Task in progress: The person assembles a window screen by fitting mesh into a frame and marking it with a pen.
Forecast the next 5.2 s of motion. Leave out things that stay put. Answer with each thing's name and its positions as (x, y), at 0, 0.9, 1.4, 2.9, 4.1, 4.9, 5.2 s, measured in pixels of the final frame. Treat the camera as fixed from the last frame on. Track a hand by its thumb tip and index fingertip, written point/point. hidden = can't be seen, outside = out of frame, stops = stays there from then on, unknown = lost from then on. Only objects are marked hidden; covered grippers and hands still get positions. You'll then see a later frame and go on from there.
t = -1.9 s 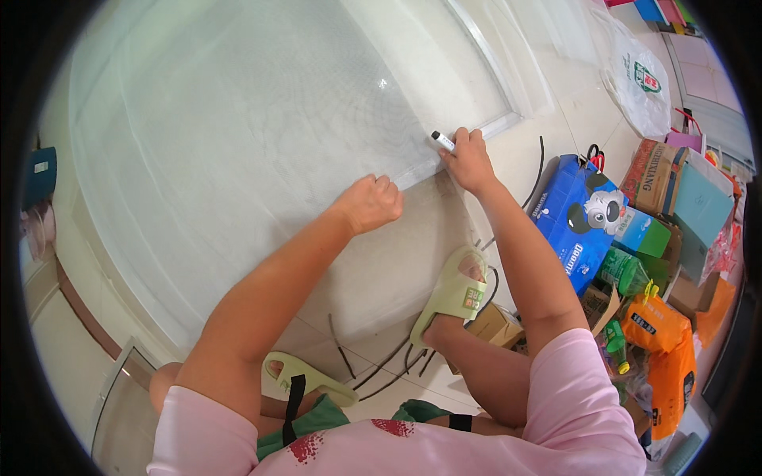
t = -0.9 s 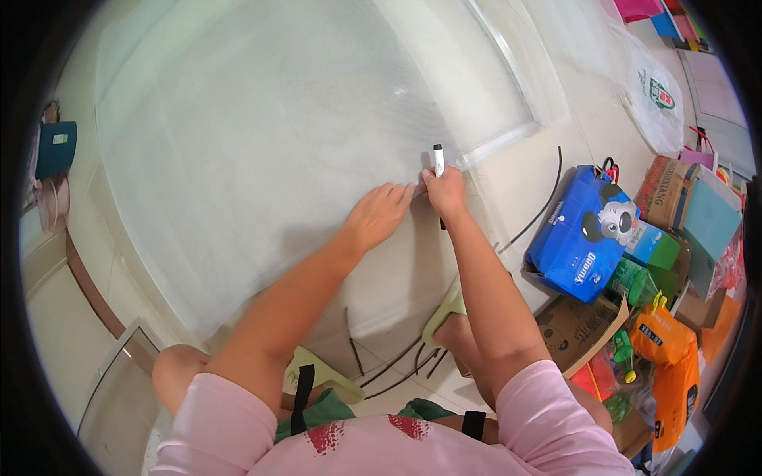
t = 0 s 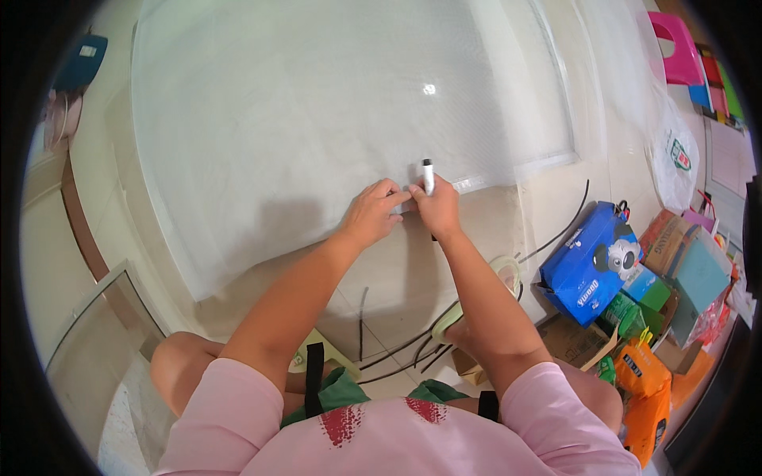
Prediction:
white marker pen with black cap: (431, 198) (417, 201) (415, 196) (314, 227) (322, 227) (419, 189) (442, 182)
translucent white screen mesh: (327, 119) (304, 140) (296, 140) (265, 137) (278, 134) (356, 111) (373, 96)
left hand: (397, 218)/(414, 194) (287, 253)/(290, 246) (285, 259)/(288, 253) (275, 263)/(245, 248) (249, 263)/(220, 257) (349, 243)/(365, 231) (401, 219)/(413, 194)
right hand: (414, 188)/(419, 188) (403, 197)/(411, 186) (402, 196)/(411, 186) (306, 233)/(309, 222) (313, 231)/(314, 220) (406, 188)/(414, 183) (429, 181)/(436, 175)

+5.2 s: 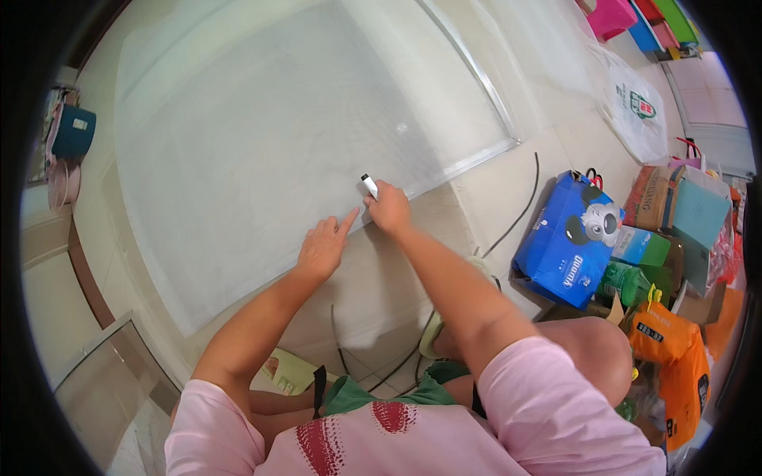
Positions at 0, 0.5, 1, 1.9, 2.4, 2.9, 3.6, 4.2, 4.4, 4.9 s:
white marker pen with black cap: (381, 200) (511, 146) (515, 148) (517, 165) (506, 170) (510, 181) (498, 172) (489, 155) (496, 146) (504, 149)
translucent white screen mesh: (298, 137) (333, 105) (386, 82) (400, 87) (384, 86) (391, 83) (374, 88) (361, 85) stops
left hand: (347, 242)/(352, 216) (349, 233)/(356, 218) (477, 174)/(482, 148) (470, 169)/(473, 166) (454, 178)/(456, 176) (464, 176)/(467, 173) (461, 182)/(469, 170) (461, 173)/(464, 167) stops
right hand: (368, 201)/(375, 195) (499, 142)/(499, 131) (508, 134)/(504, 129) (510, 146)/(505, 147) (496, 159)/(493, 158) (498, 159)/(495, 165) (489, 160)/(492, 164) (482, 154)/(487, 152) (480, 143)/(483, 139) (492, 142)/(492, 139)

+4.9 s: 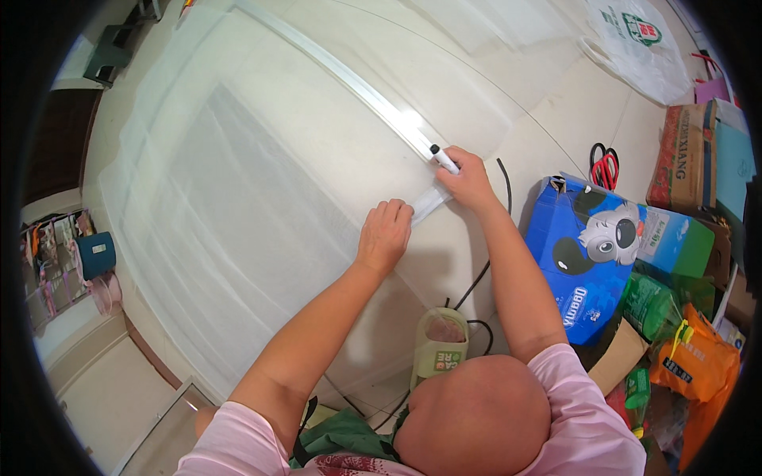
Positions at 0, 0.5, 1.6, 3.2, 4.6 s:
white marker pen with black cap: (458, 174) (456, 167) (483, 186) (469, 211) (474, 203)
translucent white screen mesh: (264, 178) (243, 174) (278, 181) stops
left hand: (407, 223)/(410, 215) (410, 221)/(412, 213) (414, 223)/(420, 198) (416, 223)/(428, 212) (402, 223)/(402, 224)
right hand: (438, 171)/(440, 165) (433, 169)/(438, 163) (462, 180)/(466, 178) (458, 181)/(456, 185) (454, 181)/(459, 191)

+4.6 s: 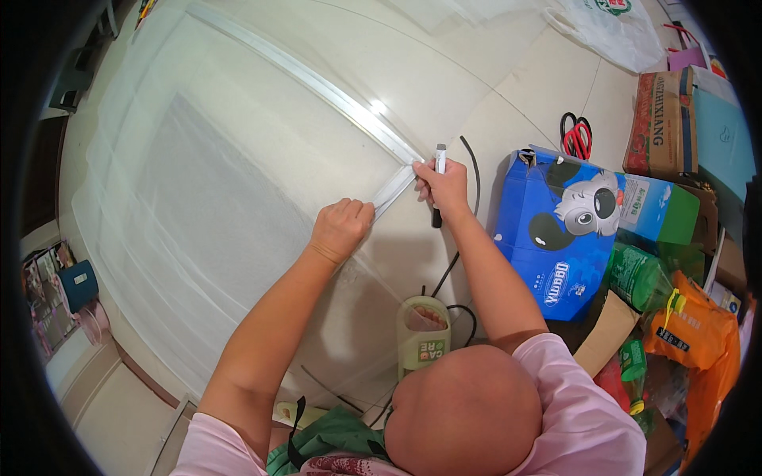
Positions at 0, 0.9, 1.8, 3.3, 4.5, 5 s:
white marker pen with black cap: (439, 184) (439, 187) (423, 213) (389, 208) (357, 249) (342, 264)
translucent white screen mesh: (235, 184) (235, 183) (229, 192) (219, 232) (218, 246) (219, 269)
left hand: (366, 213)/(366, 214) (376, 213)/(384, 201) (379, 218)/(390, 199) (340, 262)/(345, 244) (338, 277)/(339, 258) (317, 291)/(315, 275)
right hand: (416, 163)/(422, 173) (422, 166)/(421, 172) (411, 181)/(404, 182) (382, 206)/(378, 196) (344, 254)/(342, 245) (329, 265)/(335, 253)

